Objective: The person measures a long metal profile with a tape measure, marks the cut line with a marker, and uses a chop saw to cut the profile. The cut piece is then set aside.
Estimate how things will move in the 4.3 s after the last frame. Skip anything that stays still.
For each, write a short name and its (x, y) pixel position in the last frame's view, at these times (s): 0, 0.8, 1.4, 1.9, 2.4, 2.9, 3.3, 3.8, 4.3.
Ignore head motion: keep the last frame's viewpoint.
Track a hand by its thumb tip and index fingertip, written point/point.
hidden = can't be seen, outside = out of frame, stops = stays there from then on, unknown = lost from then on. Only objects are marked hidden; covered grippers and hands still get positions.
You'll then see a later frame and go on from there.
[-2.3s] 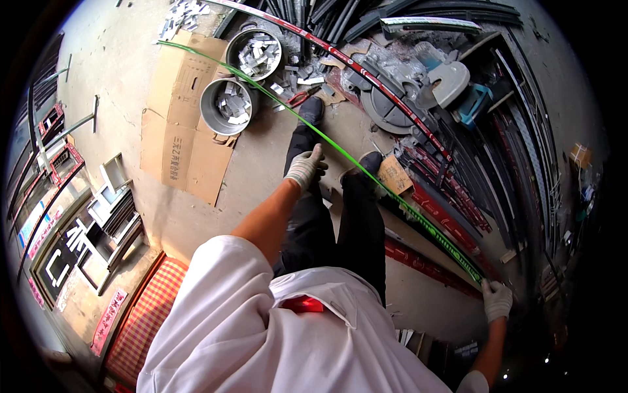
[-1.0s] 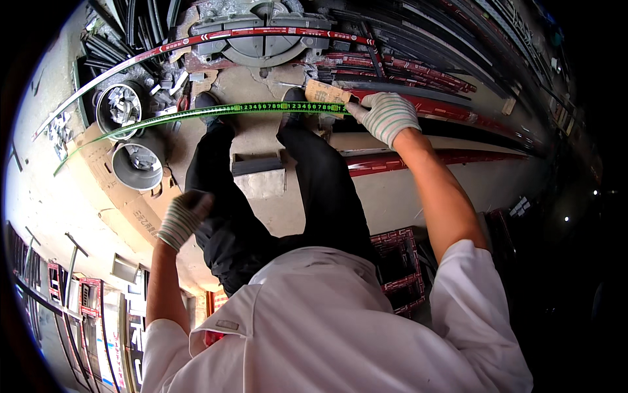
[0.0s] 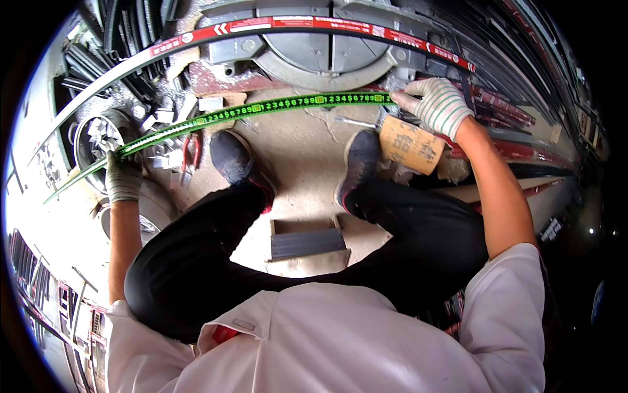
green tape measure: (226, 115) (141, 142) (151, 72) (184, 64) (191, 51) (176, 47) (172, 50) (208, 48) (210, 53)
long metal profile with red film: (201, 34) (201, 34) (201, 34) (201, 34) (201, 34) (169, 40) (170, 43) (193, 39) (186, 46)
left hand: (111, 152)/(121, 146) (95, 155)/(105, 148) (97, 96)/(107, 86) (100, 94)/(112, 86) (154, 61)/(162, 70) (166, 36)/(174, 43) (144, 50)/(151, 54) (120, 67)/(125, 66) (115, 78)/(122, 78)
right hand: (392, 97)/(406, 96) (415, 104)/(427, 105) (445, 77)/(459, 82) (436, 77)/(445, 83) (431, 72)/(440, 82) (442, 63)/(452, 71) (434, 66)/(446, 76) (434, 79)/(444, 89) (427, 78)/(436, 87)

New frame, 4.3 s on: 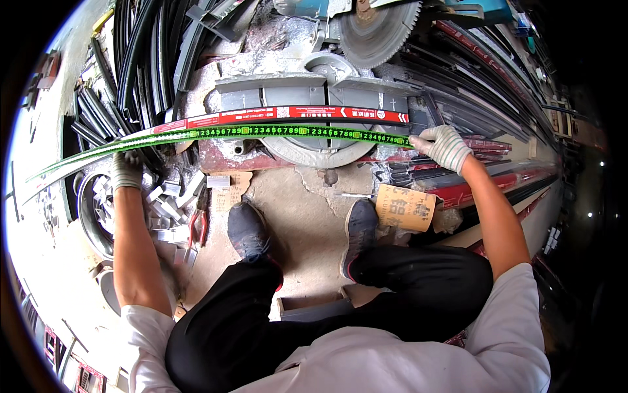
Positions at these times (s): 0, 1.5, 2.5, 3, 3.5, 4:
green tape measure: (216, 132) (156, 139) (163, 145) stops
long metal profile with red film: (186, 123) (121, 151) (116, 154) (116, 153) (119, 149) (120, 149)
left hand: (119, 143)/(125, 145) (104, 145)/(113, 140) (110, 154)/(116, 151) stops
right hand: (411, 141)/(419, 146) (416, 137)/(426, 144) (422, 137)/(433, 136) (415, 135)/(426, 135) (410, 132)/(421, 133) (409, 130)/(420, 129)

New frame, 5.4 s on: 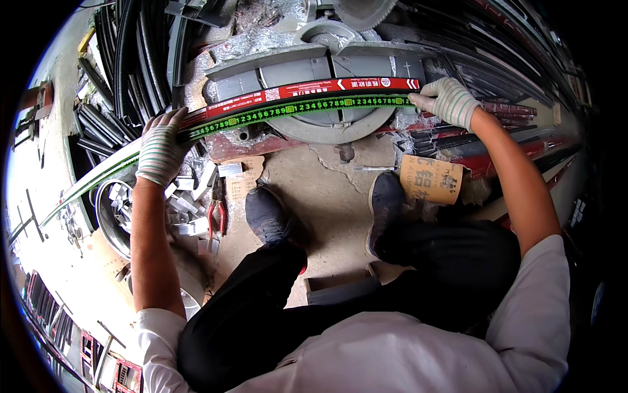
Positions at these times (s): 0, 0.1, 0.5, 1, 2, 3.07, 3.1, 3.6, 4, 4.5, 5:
green tape measure: (226, 124) (227, 121) (237, 116) (249, 111) (258, 103) (262, 101) (262, 101) (261, 101) (267, 101) (280, 99) (279, 99)
long metal profile with red film: (211, 112) (212, 111) (228, 107) (238, 104) (248, 99) (248, 98) (248, 98) (246, 97) (251, 96) (281, 92) (283, 92)
left hand: (191, 137)/(186, 107) (185, 135)/(183, 108) (182, 133)/(183, 112) (183, 134)/(181, 114) (181, 134)/(181, 114) (180, 133)/(179, 115) (180, 133)/(179, 115) (180, 133)/(179, 114) (195, 132)/(191, 106) (357, 116)/(366, 91) (368, 121)/(372, 84)
right hand: (411, 98)/(424, 107) (412, 98)/(423, 104) (404, 95)/(417, 98) (396, 93)/(410, 96) (392, 82)/(410, 89) (392, 82)/(407, 77) stops

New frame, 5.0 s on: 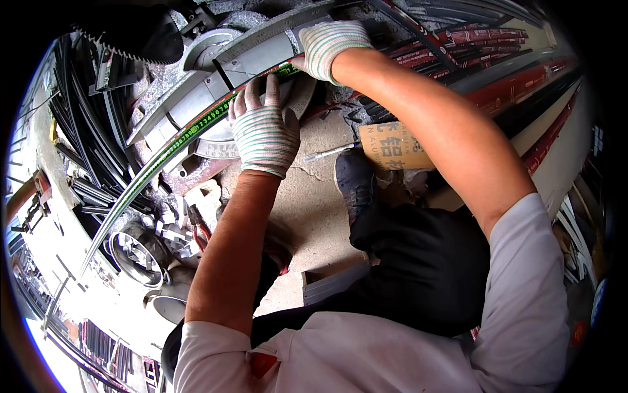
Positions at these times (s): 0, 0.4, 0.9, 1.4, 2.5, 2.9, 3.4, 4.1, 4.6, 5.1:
white marker with blue end: (331, 151) (331, 151) (331, 151) (331, 151) (331, 151) (331, 151) (331, 151) (322, 146) (326, 111) (324, 105)
left hand: (287, 113)/(270, 75) (293, 111)/(267, 71) (280, 97)/(265, 72) (273, 93)/(266, 76) (304, 109)/(293, 64) (302, 107)/(293, 63) (301, 106)/(295, 63) (301, 102)/(293, 64) (297, 105)/(291, 63) (305, 107)/(291, 63)
right hand: (294, 58)/(314, 43) (292, 58)/(312, 42) (295, 60)/(314, 43) (296, 62)/(314, 45) (295, 58)/(314, 43) (303, 55)/(319, 44) (350, 96)/(355, 92) (325, 145)/(323, 141) (333, 127)/(338, 118) (335, 109)/(334, 98)

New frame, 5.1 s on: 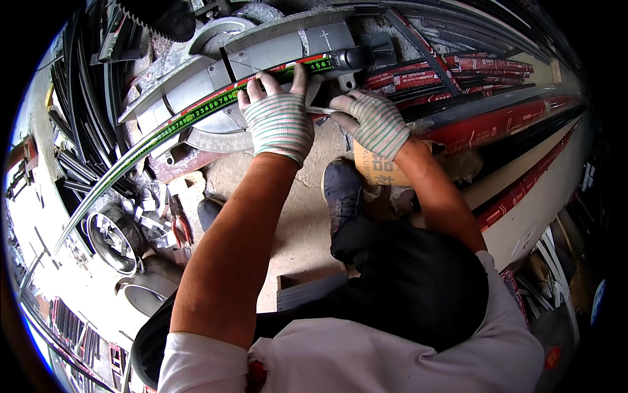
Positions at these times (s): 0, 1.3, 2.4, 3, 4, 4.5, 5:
white marker with blue end: (326, 111) (332, 29) (321, 39) hidden (319, 41) stops
right hand: (336, 117)/(336, 105) (324, 28)/(327, 28) (311, 47)/(317, 38) unknown

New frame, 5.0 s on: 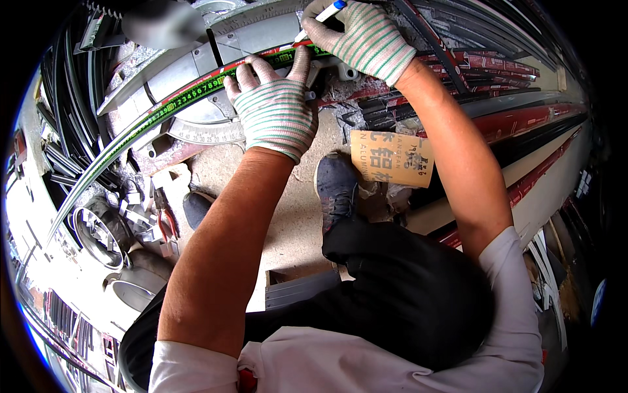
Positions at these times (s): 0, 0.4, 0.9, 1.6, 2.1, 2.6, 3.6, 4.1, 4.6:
green tape measure: (165, 110) (165, 111) (164, 110) (164, 112) (164, 112) (166, 111) (160, 112) (157, 115) (141, 131)
white marker with blue end: (320, 21) (321, 19) (373, 69) (343, 87) (344, 85) (326, 134) (331, 130) stops
left hand: (300, 92)/(308, 46) (301, 91)/(307, 47) (302, 91)/(304, 47) (310, 95)/(303, 48) (304, 94)/(304, 45) (300, 97)/(305, 46) (298, 99)/(302, 47) (293, 94)/(285, 46) (263, 87)/(247, 65)
right hand: (310, 23)/(314, 18) (310, 21)/(313, 16) (356, 64)/(358, 60) (327, 84)/(326, 82) (326, 72)/(322, 78) (311, 128)/(318, 123) (330, 50)/(343, 31) (331, 51)/(333, 31) (325, 66)/(326, 46)

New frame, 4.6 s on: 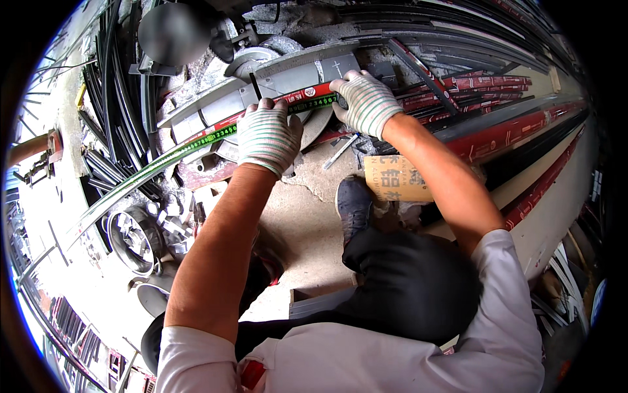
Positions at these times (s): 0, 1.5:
green tape measure: (198, 144) (207, 204)
left hand: (294, 119)/(282, 103) (195, 210)/(186, 214)
right hand: (338, 103)/(338, 88) (323, 171)/(321, 159)

